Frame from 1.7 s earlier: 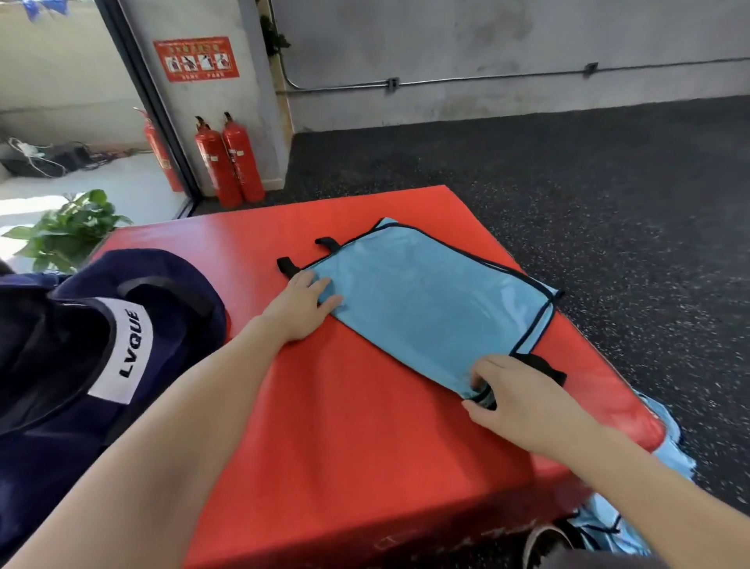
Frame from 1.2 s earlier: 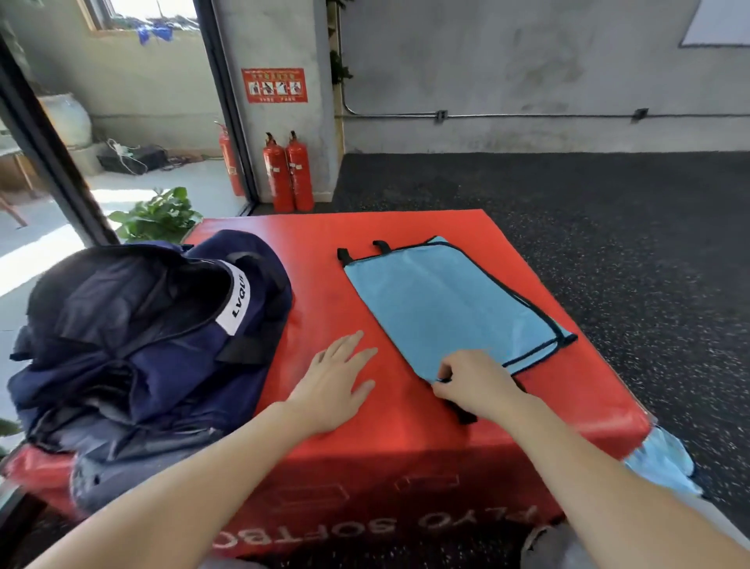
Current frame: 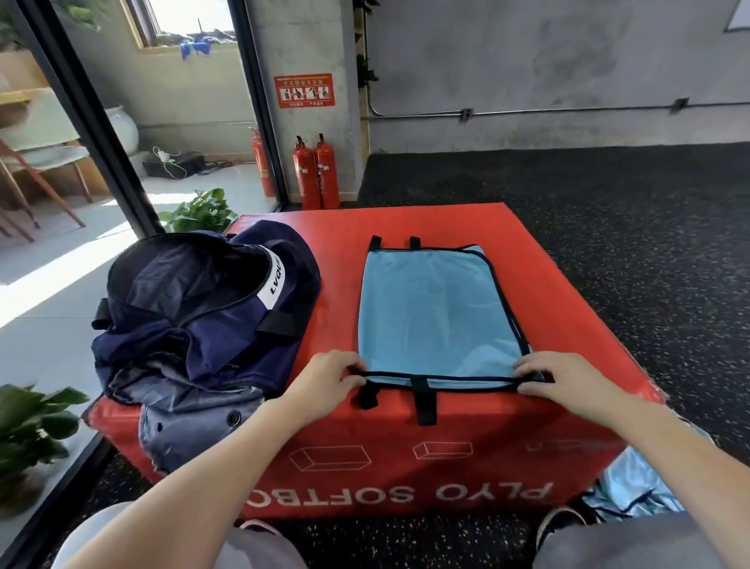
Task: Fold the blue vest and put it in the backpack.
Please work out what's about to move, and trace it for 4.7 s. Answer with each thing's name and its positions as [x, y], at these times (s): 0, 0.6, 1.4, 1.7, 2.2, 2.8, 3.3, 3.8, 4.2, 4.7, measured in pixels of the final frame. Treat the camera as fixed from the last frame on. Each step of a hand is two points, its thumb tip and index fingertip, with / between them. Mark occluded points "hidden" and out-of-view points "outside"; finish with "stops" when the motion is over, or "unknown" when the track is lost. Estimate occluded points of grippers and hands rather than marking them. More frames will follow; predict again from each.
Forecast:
light blue vest with black trim: [436, 319] [439, 318] [442, 333] [444, 335] [455, 355] [447, 328] [441, 334] [437, 332] [432, 333] [443, 334]
left hand: [361, 379]/[366, 373] [351, 366]/[362, 362] [368, 417]/[372, 408] [369, 407]/[363, 409] [366, 350]/[372, 344] [374, 274]/[376, 283] [379, 285]/[370, 280] [392, 301]/[388, 310] [389, 301]/[390, 295] [374, 295]/[383, 291]
right hand: [521, 396]/[514, 383] [526, 393]/[518, 383] [525, 415]/[515, 398] [526, 409]/[523, 406] [538, 368]/[537, 373] [499, 280]/[498, 285] [465, 282]/[471, 284] [417, 271]/[425, 268] [433, 301]/[429, 281] [489, 303]/[486, 297]

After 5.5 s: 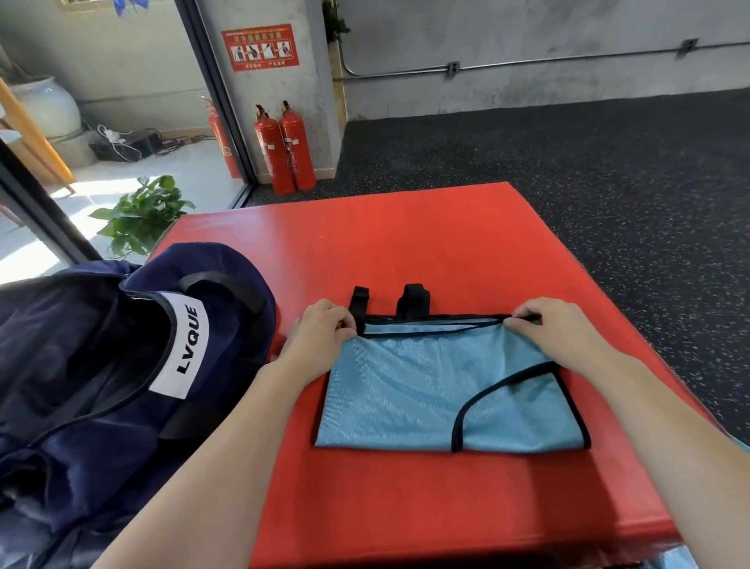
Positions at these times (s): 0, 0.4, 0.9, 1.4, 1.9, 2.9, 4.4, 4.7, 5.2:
light blue vest with black trim: [445, 387] [446, 387] [446, 385] [447, 385] [404, 389] [406, 394] [426, 426] stops
left hand: [351, 329]/[353, 335] [397, 335]/[387, 332] [365, 320]/[370, 319] [360, 314]/[361, 315] [430, 331]/[411, 304] [361, 502]/[356, 464] [354, 397]/[341, 384] [348, 436]/[353, 413] [344, 408]/[352, 396]
right hand: [502, 322]/[509, 327] [506, 314]/[512, 323] [511, 313]/[517, 323] [509, 318]/[502, 317] [480, 413]/[496, 413] [484, 479]/[465, 464] [451, 362]/[450, 360] [446, 360]/[447, 355] [443, 372]/[454, 336]

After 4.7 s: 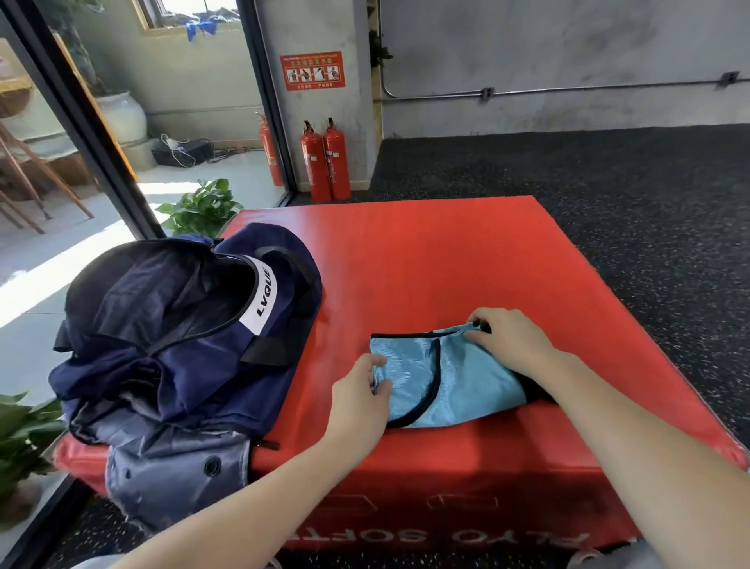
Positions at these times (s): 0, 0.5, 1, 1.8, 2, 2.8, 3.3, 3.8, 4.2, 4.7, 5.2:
light blue vest with black trim: [443, 379] [442, 381] [448, 365] [440, 334] [438, 330] [434, 365] [428, 369] [435, 359] [440, 362] [416, 365] [295, 340]
left hand: [382, 379]/[386, 362] [380, 358]/[386, 350] [393, 359]/[400, 356] [408, 384]/[406, 371] [407, 374]/[405, 369] [402, 331]/[398, 343] [400, 345]/[411, 343] [418, 362]/[406, 374] [427, 363]/[430, 343] [397, 350]/[407, 346] [299, 354]/[302, 319]
right hand: [466, 330]/[466, 328] [463, 334]/[473, 308] [456, 371]/[480, 378] [433, 384]/[435, 383] [435, 376]/[439, 380] [462, 336]/[465, 337] [451, 343]/[453, 341] [454, 346]/[471, 340] [446, 375]/[451, 363] [440, 368]/[437, 353] [376, 335]/[391, 319]

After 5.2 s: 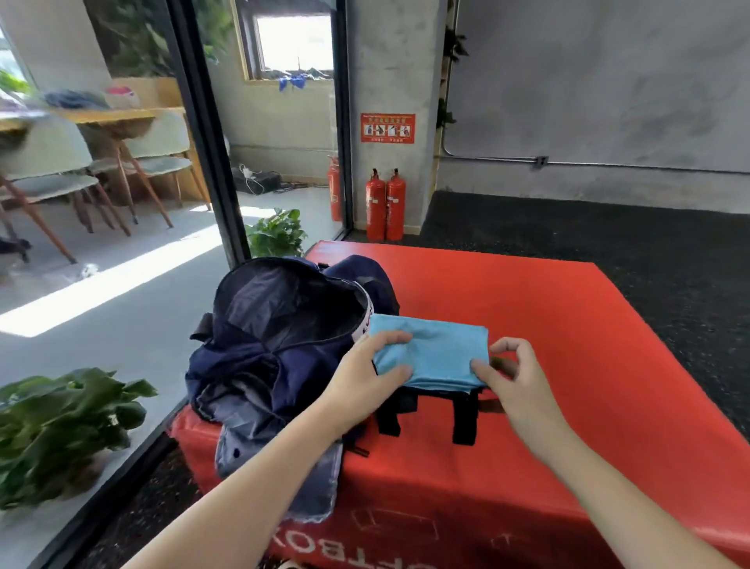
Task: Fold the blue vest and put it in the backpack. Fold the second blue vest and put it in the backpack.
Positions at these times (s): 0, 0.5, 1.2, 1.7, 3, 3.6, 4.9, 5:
light blue vest with black trim: [429, 355] [284, 286] [317, 303] [311, 307] [319, 309] stops
left hand: [409, 371]/[413, 341] [259, 294]/[250, 277] [294, 300]/[299, 286] [295, 308]/[292, 296] outside outside outside outside
right hand: [473, 365]/[488, 354] [314, 292]/[314, 282] [331, 309]/[330, 305] [321, 317]/[320, 315] outside outside outside outside

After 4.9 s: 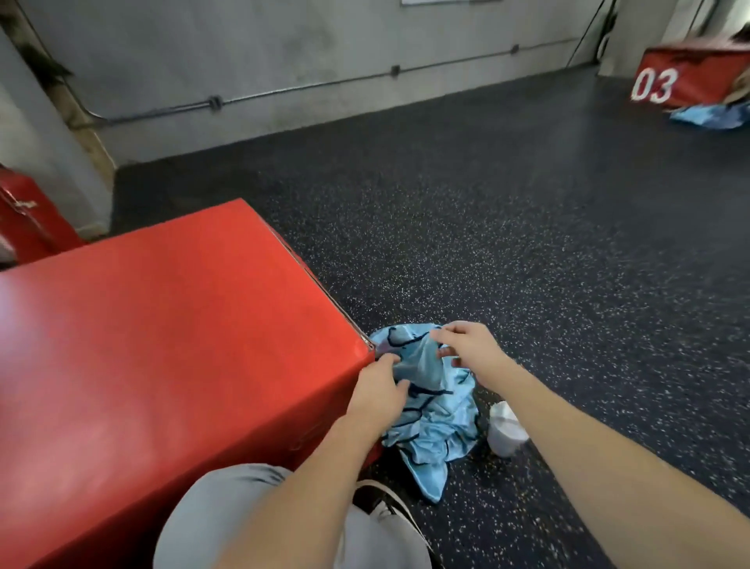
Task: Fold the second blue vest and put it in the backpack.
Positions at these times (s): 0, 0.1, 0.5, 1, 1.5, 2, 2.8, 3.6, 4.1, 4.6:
light blue vest with black trim: [424, 381] [429, 388] [411, 336] [112, 211] hidden hidden outside [64, 301] [63, 383] [99, 395]
left hand: [404, 382]/[398, 360] [409, 361]/[400, 339] [345, 175]/[349, 190] unknown
right hand: [430, 335]/[438, 340] [428, 301]/[436, 309] [349, 90]/[361, 103] unknown

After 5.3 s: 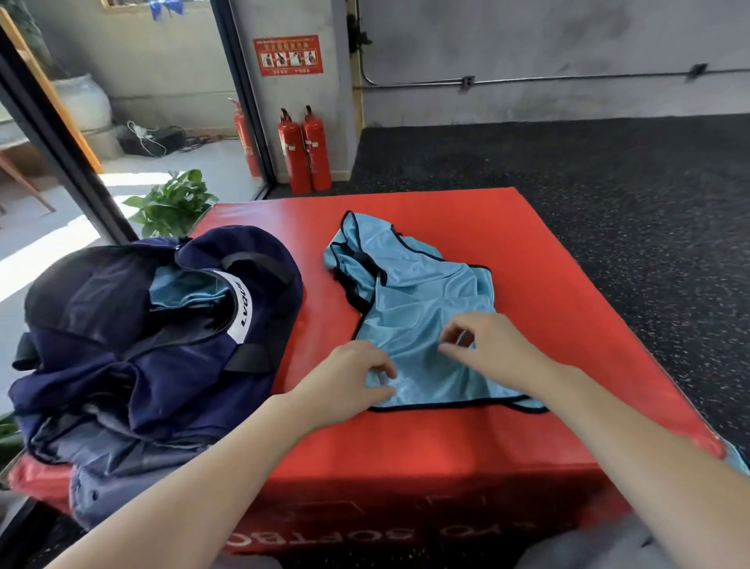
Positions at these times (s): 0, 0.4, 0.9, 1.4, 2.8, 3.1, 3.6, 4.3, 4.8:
light blue vest with black trim: [422, 317] [426, 319] [425, 304] [431, 173] [423, 313] stops
left hand: [392, 392]/[393, 380] [401, 401]/[397, 399] [370, 260]/[379, 258] outside [408, 390]/[415, 381] [390, 364]/[399, 361] [379, 345]/[385, 342] [405, 348]/[408, 347] [372, 330]/[373, 326]
right hand: [441, 350]/[444, 347] [420, 413]/[423, 401] [500, 297]/[500, 295] [647, 19]/[641, 11] [429, 400]/[428, 387] [400, 381]/[408, 363] [422, 360]/[416, 348] [410, 369]/[421, 350] [440, 340]/[433, 335]

